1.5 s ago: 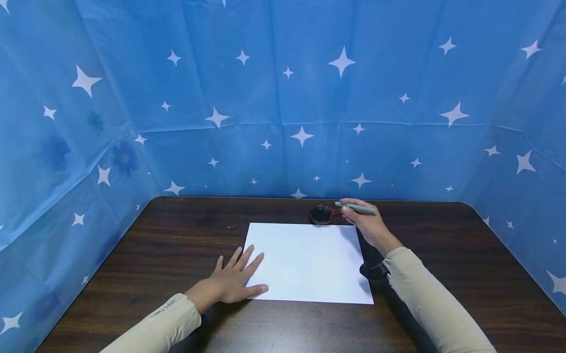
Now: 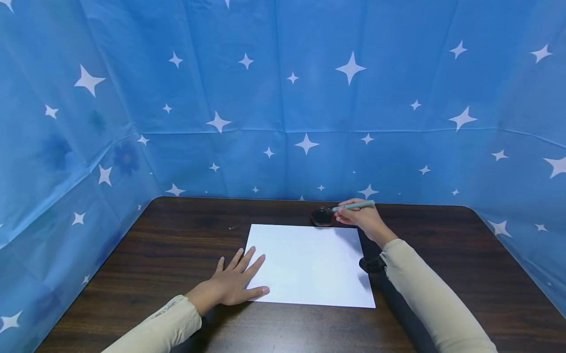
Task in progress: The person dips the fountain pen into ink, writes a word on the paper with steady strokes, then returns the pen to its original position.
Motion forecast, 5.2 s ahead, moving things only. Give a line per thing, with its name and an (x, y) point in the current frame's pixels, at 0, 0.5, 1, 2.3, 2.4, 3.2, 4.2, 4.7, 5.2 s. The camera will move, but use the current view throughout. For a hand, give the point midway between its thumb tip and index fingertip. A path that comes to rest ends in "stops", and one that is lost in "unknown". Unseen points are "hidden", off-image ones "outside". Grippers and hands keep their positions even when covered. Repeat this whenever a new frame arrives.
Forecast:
pale green fountain pen: (354, 206) (344, 203) (338, 205) stops
right hand: (328, 205) (321, 207) stops

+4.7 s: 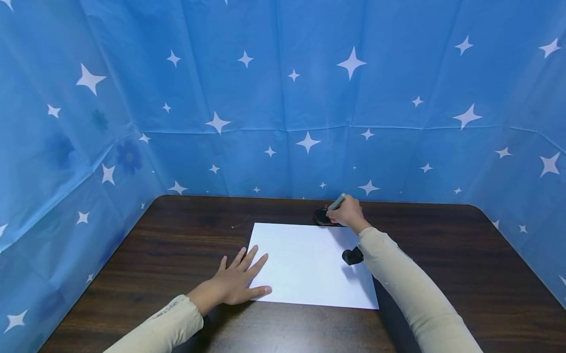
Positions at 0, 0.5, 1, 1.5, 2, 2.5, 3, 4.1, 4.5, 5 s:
pale green fountain pen: (335, 204) (337, 205) (334, 204) (339, 203) (341, 206) (326, 221) (314, 230) (308, 230) (310, 230) (315, 230)
right hand: (320, 210) (321, 210) (319, 210) (322, 209) (319, 211) (305, 225) (297, 236) (295, 239) (296, 239) (300, 239)

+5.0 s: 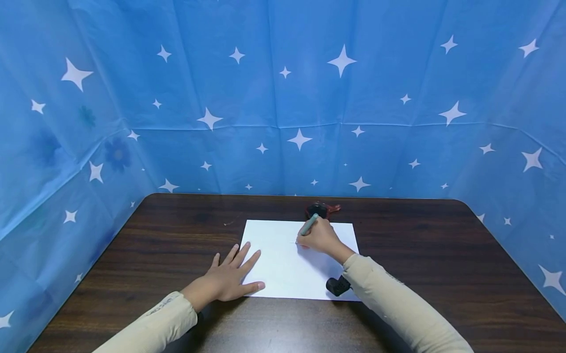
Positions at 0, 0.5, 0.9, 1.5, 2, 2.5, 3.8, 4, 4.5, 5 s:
pale green fountain pen: (308, 227) (315, 227) (320, 227) (328, 227) (333, 227) (329, 224) (314, 215) stops
right hand: (292, 235) (301, 236) (304, 236) (313, 236) (317, 236) (313, 233) (301, 223) stops

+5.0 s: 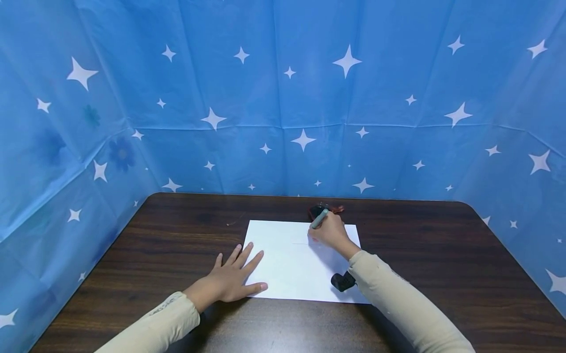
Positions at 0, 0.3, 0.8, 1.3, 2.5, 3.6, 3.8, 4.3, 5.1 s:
pale green fountain pen: (318, 220) (319, 223) (320, 228) (320, 234) (304, 252) (324, 236) (324, 236) (323, 237) (329, 244)
right hand: (305, 228) (306, 231) (307, 235) (303, 239) (288, 255) (307, 240) (307, 240) (306, 240) (312, 248)

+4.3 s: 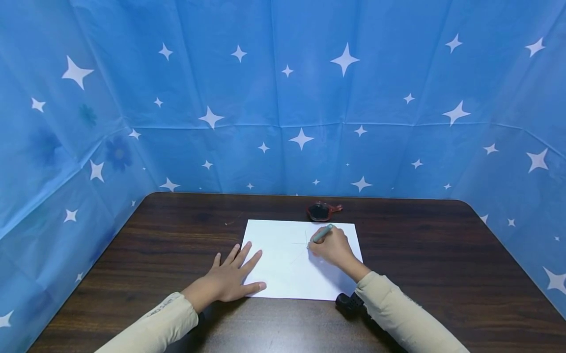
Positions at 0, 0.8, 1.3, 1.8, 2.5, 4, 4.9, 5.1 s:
pale green fountain pen: (321, 236) (328, 243) (333, 249) (338, 252) (346, 247) (382, 221) (358, 219) (360, 226)
right hand: (304, 239) (311, 247) (315, 253) (318, 256) (324, 250) (352, 218) (354, 207) (356, 209)

